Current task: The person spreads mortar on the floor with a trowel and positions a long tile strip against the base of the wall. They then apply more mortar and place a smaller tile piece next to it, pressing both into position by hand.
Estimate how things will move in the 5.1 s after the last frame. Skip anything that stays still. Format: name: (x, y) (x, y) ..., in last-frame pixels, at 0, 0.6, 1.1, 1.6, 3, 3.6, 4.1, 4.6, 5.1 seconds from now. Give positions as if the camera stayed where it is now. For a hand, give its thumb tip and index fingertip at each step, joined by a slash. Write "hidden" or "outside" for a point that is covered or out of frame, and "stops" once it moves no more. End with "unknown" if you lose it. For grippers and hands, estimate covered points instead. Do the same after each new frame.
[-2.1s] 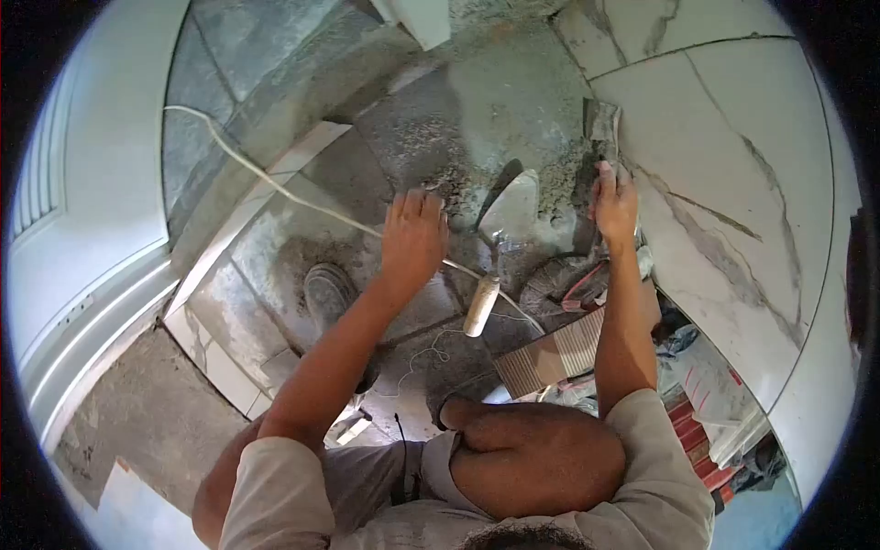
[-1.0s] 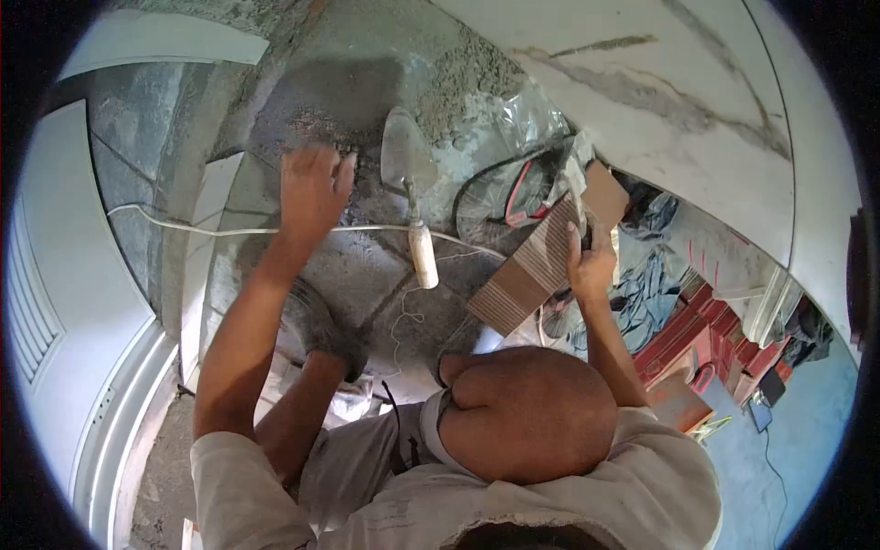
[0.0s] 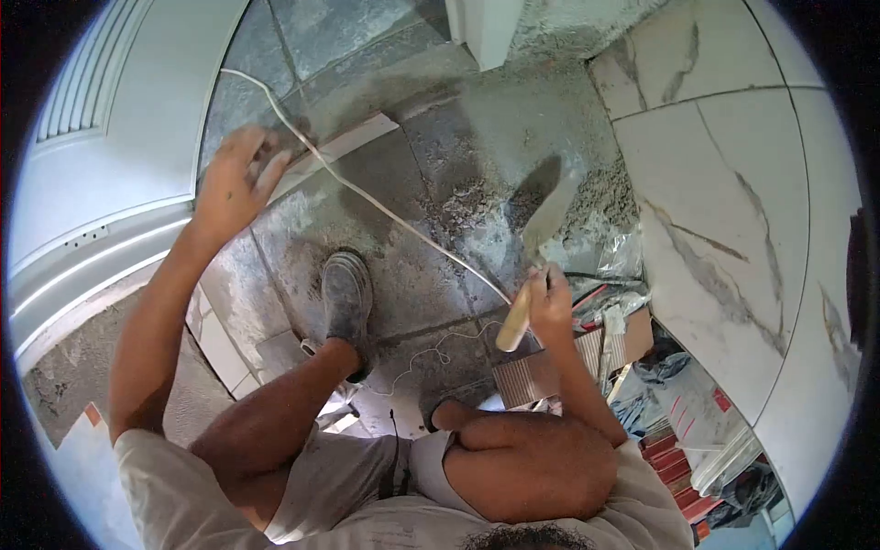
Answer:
pointed trowel with wooden handle: (536, 254) (581, 146) (578, 141) (570, 150) (549, 136) (556, 171) (550, 131) (594, 142) (582, 136)
left hand: (280, 155)/(269, 142) (253, 325)/(247, 305) (249, 290)/(242, 274) (242, 284)/(236, 269) (227, 279)/(220, 267) stops
right hand: (532, 273)/(526, 275) (574, 163)/(576, 158) (588, 155)/(590, 163) (572, 140)/(565, 160) (567, 118)/(550, 118) (565, 160)/(551, 166) (561, 121)/(546, 128) (582, 146)/(583, 159) (566, 141)/(570, 151)

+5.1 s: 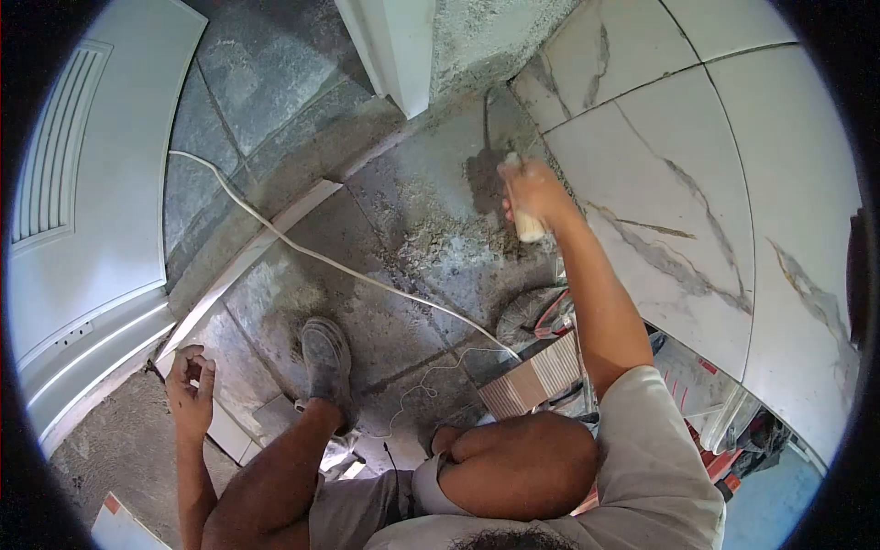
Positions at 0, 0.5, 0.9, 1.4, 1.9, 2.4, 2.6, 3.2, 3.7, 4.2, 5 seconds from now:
pointed trowel with wooden handle: (513, 159) (467, 218) (517, 179) (507, 174) (499, 158) (485, 176) (510, 218) (515, 254) (496, 300) stops
long white marble-look tile with brown ribbed back: (547, 373) (547, 373) (547, 373) (547, 373) (547, 373) (547, 373) (547, 373) (547, 373) (547, 373) (554, 360) (551, 435)
left hand: (209, 361)/(202, 353) (207, 358)/(200, 349) (205, 362)/(198, 354) (207, 361)/(200, 351) (209, 354)/(202, 344) (211, 353)/(204, 341) (208, 350)/(202, 339) (233, 330)/(225, 320) (366, 292)/(369, 285) (425, 330)/(423, 321) (432, 329)/(426, 316)
right hand: (497, 170)/(503, 177) (469, 212)/(466, 223) (519, 182)/(510, 194) (519, 175)/(508, 186) (507, 157)/(495, 166) (496, 181)/(480, 181) (514, 218)/(500, 218) (523, 261)/(512, 261) (487, 328)/(495, 317) (537, 391)/(535, 393) (562, 484)/(565, 473)

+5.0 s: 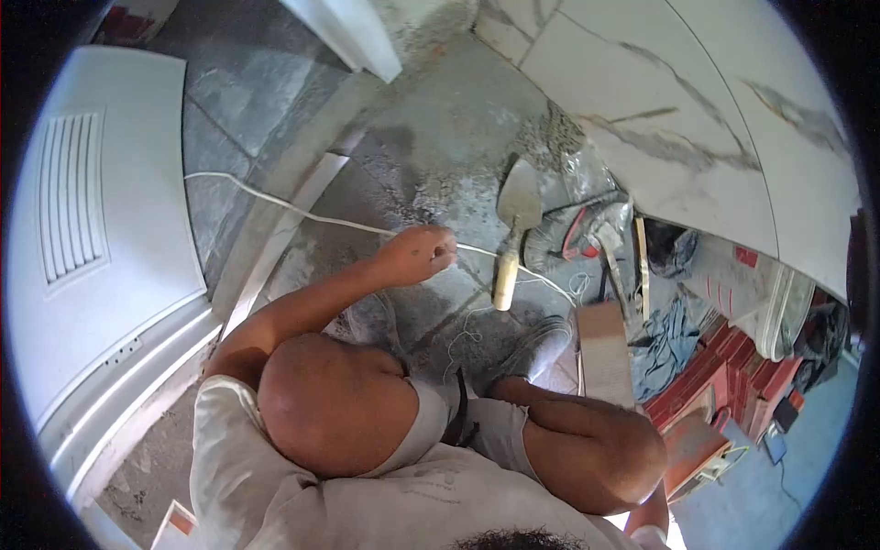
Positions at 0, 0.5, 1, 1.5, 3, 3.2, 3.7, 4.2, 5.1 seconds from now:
long white marble-look tile with brown ribbed back: (605, 364) (617, 257) (433, 120) (424, 79) (390, 102) (388, 107) (391, 93) (397, 87) (400, 79)
left hand: (453, 259)/(446, 250) (468, 266)/(465, 247) (435, 134)/(428, 122) (411, 88)/(414, 75) (344, 141)/(346, 126) (349, 137)/(349, 122) (347, 133)/(348, 119) (340, 145)/(329, 138) (340, 150)/(326, 143)
right hand: (624, 415)/(626, 402) (654, 325)/(654, 311) (408, 163)/(423, 155) (398, 191)/(421, 172) (406, 84)/(435, 77) (391, 85)/(417, 74) (383, 85)/(417, 78) (387, 84)/(425, 73) (461, 74)/(463, 71)

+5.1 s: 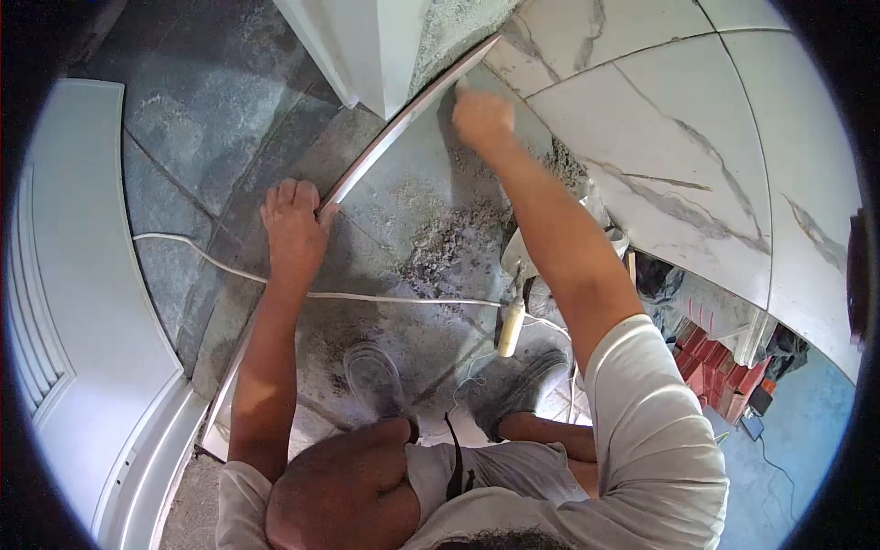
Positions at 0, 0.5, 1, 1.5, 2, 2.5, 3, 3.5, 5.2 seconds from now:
long white marble-look tile with brown ribbed back: (403, 117) (390, 129) (380, 141) (380, 141) (379, 147) (377, 148) (387, 137) (404, 125) (395, 138)
left hand: (331, 209)/(313, 203) (331, 213)/(312, 204) (321, 219)/(304, 213) (319, 217)/(307, 210) (320, 215)/(312, 207) (325, 213)/(311, 202) (323, 213)/(311, 208) (332, 208)/(311, 209) (351, 182)/(322, 185)
right hand: (466, 106)/(464, 101) (466, 57)/(475, 63) (456, 60)/(449, 70) (450, 64)/(451, 66) (396, 123)/(396, 120) (391, 125)/(397, 118) (405, 107)/(438, 95) (405, 109)/(441, 98) (404, 112)/(435, 94)

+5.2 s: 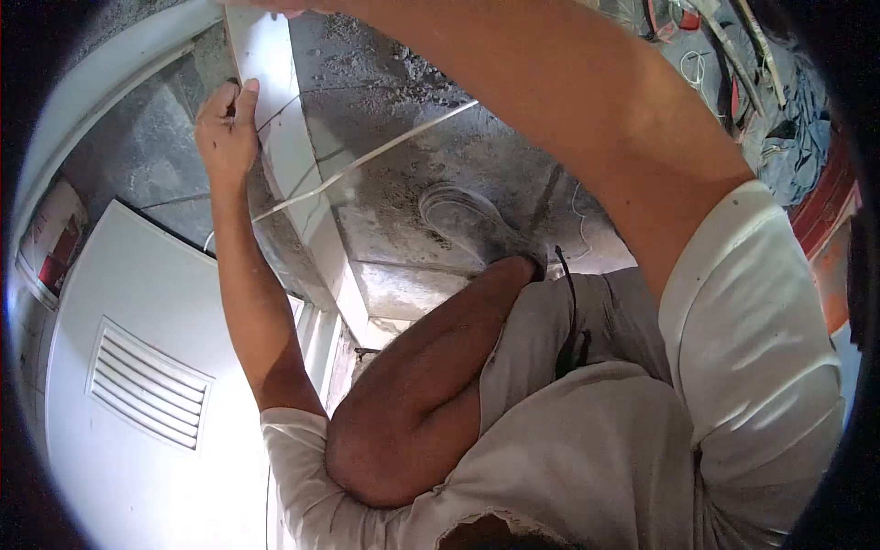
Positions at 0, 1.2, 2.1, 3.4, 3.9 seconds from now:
long white marble-look tile with brown ribbed back: (254, 14) outside outside outside outside
left hand: (253, 83)/(237, 110) (248, 88)/(239, 103) (253, 84)/(239, 110) (264, 74)/(252, 91) (285, 42)/(274, 62)

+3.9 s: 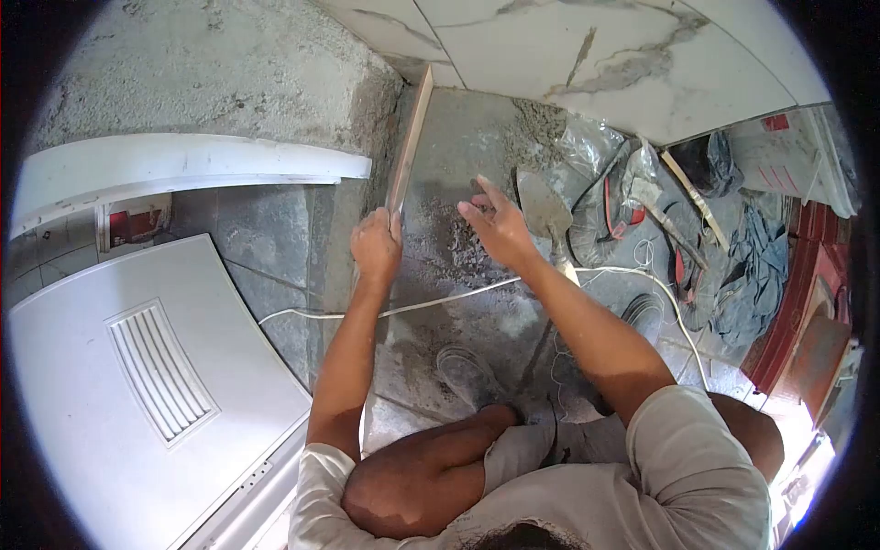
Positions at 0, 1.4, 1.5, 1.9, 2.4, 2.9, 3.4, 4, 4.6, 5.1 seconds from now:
long white marble-look tile with brown ribbed back: (410, 148) (448, 204) (448, 206) (440, 210) (435, 211) (403, 269) (405, 176) (399, 186) (403, 183) (393, 170)
left hand: (395, 215)/(384, 223) (429, 298)/(411, 260) (430, 299)/(413, 262) (435, 301)/(395, 258) (403, 299)/(369, 256) (339, 286)/(311, 251) (385, 247)/(374, 242) (391, 244)/(389, 241) (407, 255)/(405, 250) (389, 239)/(381, 238)
right hand: (460, 208)/(485, 182) (458, 197)/(449, 179) (456, 199)/(448, 181) (439, 200)/(435, 184) (434, 210)/(434, 192) (451, 245)/(437, 229) (386, 197)/(390, 196) (441, 209)/(443, 171) (422, 188)/(417, 168) (423, 198)/(432, 167)

